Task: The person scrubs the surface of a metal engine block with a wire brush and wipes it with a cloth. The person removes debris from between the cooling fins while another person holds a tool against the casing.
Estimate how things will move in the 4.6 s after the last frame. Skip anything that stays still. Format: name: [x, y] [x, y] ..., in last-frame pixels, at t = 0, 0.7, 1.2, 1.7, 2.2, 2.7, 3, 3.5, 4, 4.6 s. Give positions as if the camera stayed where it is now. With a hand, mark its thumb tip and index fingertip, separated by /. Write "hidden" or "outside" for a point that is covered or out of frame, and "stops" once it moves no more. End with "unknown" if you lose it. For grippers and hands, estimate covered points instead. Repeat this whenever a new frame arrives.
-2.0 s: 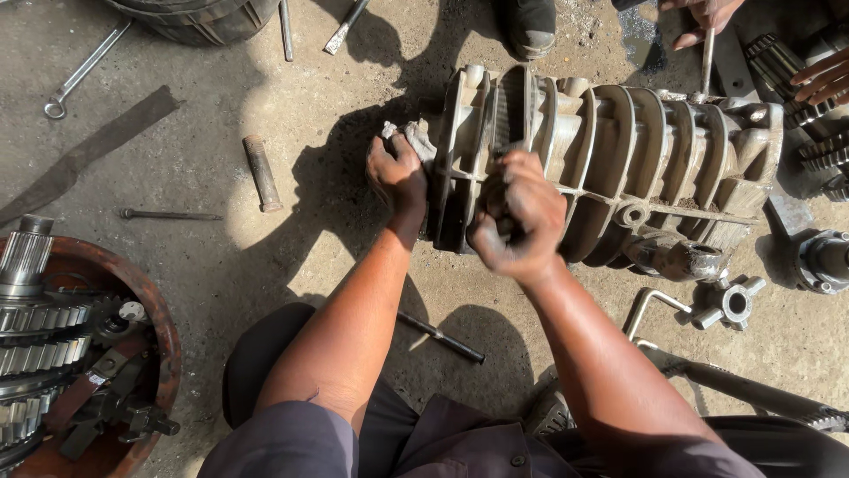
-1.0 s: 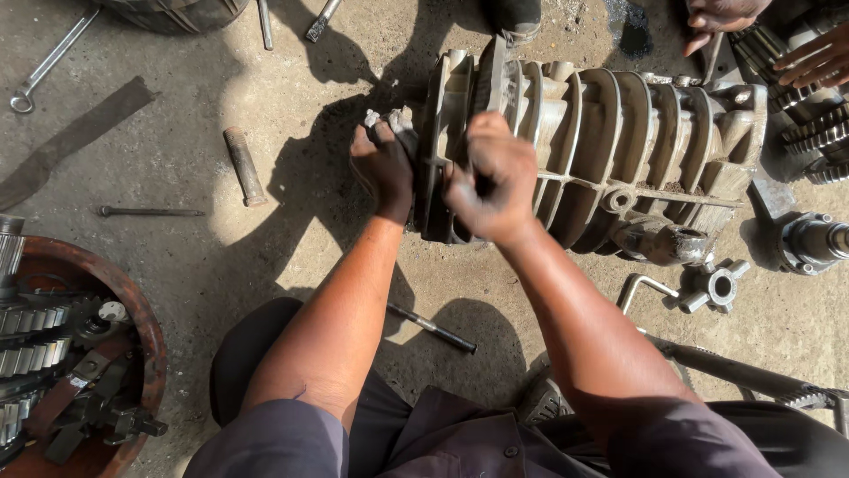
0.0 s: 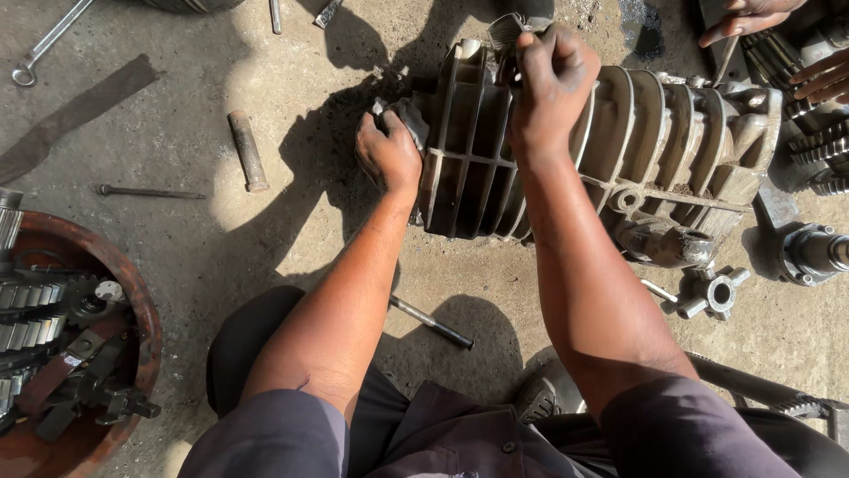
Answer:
wire brush: [509, 40] [508, 134] [490, 137] [483, 170] [524, 50] [500, 56] [513, 44] [528, 47] [520, 86] [534, 53]
crumpled grey cloth: [403, 119] [407, 117] [404, 110] [407, 117] [411, 117] [419, 117] stops
left hand: [385, 120]/[372, 110] [388, 110]/[369, 115] [385, 102]/[369, 106] [384, 103]/[367, 108] [394, 109]/[392, 115] [399, 106]/[393, 112] [402, 107]/[394, 111] [404, 110]/[397, 112] [400, 110]/[391, 115] [402, 108]/[385, 114]
right hand: [526, 50]/[547, 94] [467, 200]/[487, 221] [444, 202]/[466, 226] [439, 247]/[461, 261] [475, 110]/[506, 88] [512, 128]/[537, 72] [529, 124]/[546, 65] [549, 118]/[540, 82] [558, 158]/[542, 128] [551, 121]/[554, 136]

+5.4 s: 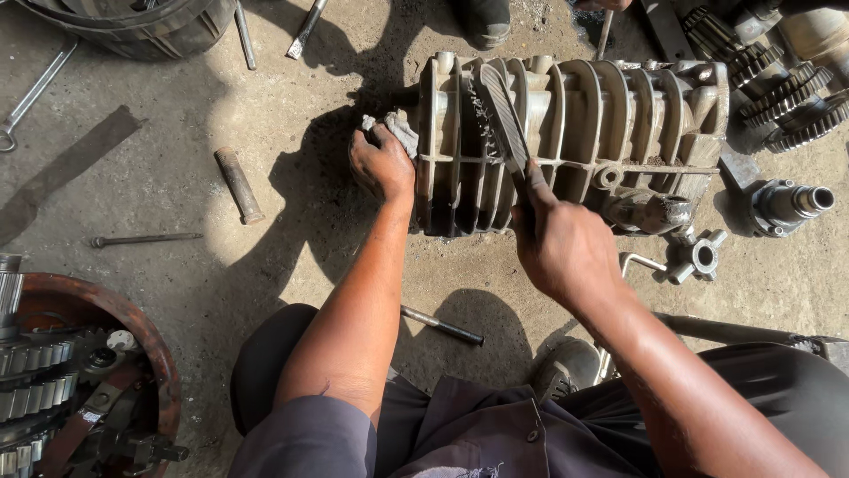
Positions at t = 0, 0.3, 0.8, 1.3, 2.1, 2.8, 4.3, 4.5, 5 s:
wire brush: [509, 139] [495, 40] [505, 42] [507, 59] [549, 119] [532, 87] [541, 120] [536, 114] [544, 152]
right hand: [518, 195]/[534, 154] [509, 96]/[530, 115] [528, 91]/[529, 107] [523, 116]/[535, 120] [577, 192]/[585, 129] [564, 152]/[545, 95] [542, 192]/[552, 149] [532, 179]/[542, 142] [558, 219]/[547, 161]

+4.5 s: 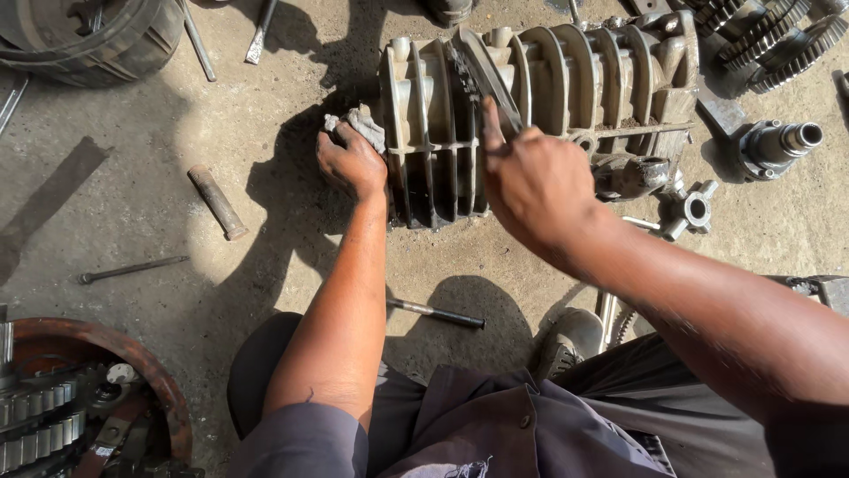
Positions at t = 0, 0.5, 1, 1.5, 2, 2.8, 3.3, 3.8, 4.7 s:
wire brush: [494, 90] [506, 129] [512, 157] [499, 110] [487, 65] [494, 35] [497, 38] [503, 51] [530, 148]
right hand: [499, 158]/[505, 119] [529, 195]/[511, 137] [534, 212]/[525, 169] [512, 194]/[502, 138] [498, 128]/[478, 70] [523, 100]/[528, 109] [536, 106]/[522, 64] [536, 124]/[532, 99] [564, 209]/[538, 159]

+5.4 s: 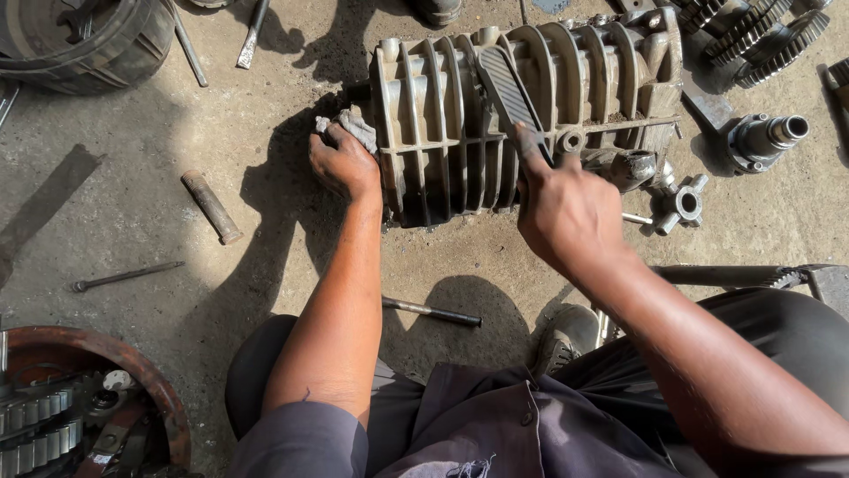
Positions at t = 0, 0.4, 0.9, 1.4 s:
wire brush: [513, 106] [513, 132] [500, 92] [483, 47]
right hand: [557, 175]/[526, 126] [551, 203]/[524, 139] [534, 164]/[514, 104] [506, 115]/[495, 59]

